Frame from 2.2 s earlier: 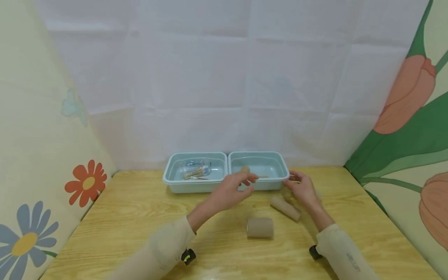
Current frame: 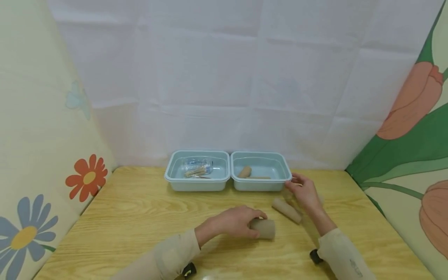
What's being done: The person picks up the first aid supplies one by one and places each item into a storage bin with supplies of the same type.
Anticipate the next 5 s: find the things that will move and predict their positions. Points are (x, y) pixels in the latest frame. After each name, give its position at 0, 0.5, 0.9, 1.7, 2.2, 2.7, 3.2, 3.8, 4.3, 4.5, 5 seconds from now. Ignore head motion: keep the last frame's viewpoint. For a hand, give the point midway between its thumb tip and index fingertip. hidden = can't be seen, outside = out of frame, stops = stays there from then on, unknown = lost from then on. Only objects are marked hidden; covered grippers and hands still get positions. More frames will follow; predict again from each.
thick tan bandage roll: (262, 229) (261, 228) (261, 228) (262, 219) (261, 206) (268, 198) (269, 181) (263, 174) (258, 170) stops
left hand: (248, 224) (247, 223) (247, 223) (249, 214) (248, 202) (255, 194) (256, 177) (251, 171) (246, 168) stops

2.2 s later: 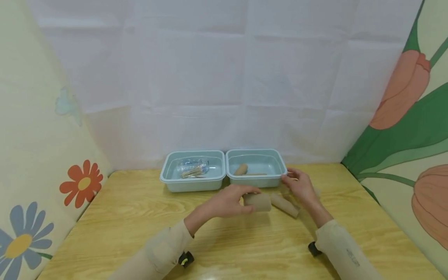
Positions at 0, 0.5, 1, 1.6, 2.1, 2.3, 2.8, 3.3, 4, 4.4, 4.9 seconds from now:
thick tan bandage roll: (258, 202) (265, 194) (265, 178) (259, 171) (254, 167) (252, 167) (252, 167) (253, 167) (266, 165) stops
left hand: (244, 199) (250, 191) (251, 174) (246, 168) (242, 166) (240, 165) (240, 165) (239, 164) (249, 171) (257, 180) (262, 191)

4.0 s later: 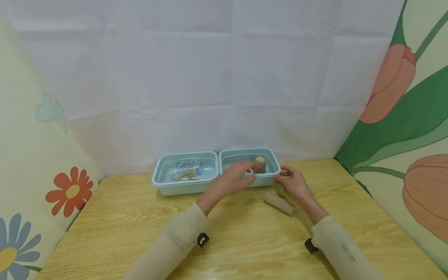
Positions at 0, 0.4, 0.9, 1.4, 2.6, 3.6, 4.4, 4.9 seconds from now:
long tan bandage roll: (279, 203) (279, 203) (279, 203) (279, 203) (277, 205) (278, 207) (276, 202) (271, 191)
left hand: (242, 171) (251, 179) (256, 190) (257, 195) (256, 199) (257, 204) (254, 198) (249, 187)

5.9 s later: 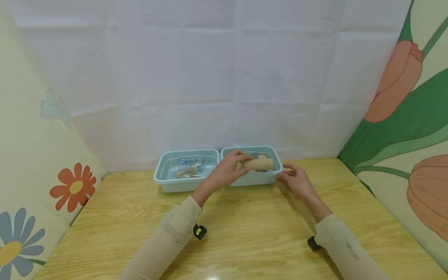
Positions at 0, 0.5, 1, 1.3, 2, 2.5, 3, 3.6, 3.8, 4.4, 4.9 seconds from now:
left hand: (237, 164) (237, 166) (236, 164) (235, 164) (236, 164) (236, 165) (233, 163) (228, 165) (227, 170) (232, 185) (222, 182)
right hand: (265, 168) (265, 169) (265, 169) (265, 169) (265, 169) (265, 169) (266, 169) (270, 167) (273, 167) (278, 165) (279, 166)

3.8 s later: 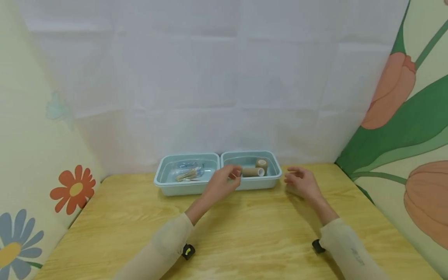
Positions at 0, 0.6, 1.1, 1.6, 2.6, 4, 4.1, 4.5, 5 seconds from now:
short tan bandage roll: (294, 189) (294, 189) (294, 189) (298, 191) (297, 189) (295, 177) (295, 176) (294, 172) (286, 172)
left hand: (228, 173) (232, 188) (222, 185) (217, 181) stops
right hand: (272, 171) (277, 169) (278, 170) (278, 182) (282, 188) (279, 176) (280, 175) (280, 172) (272, 172)

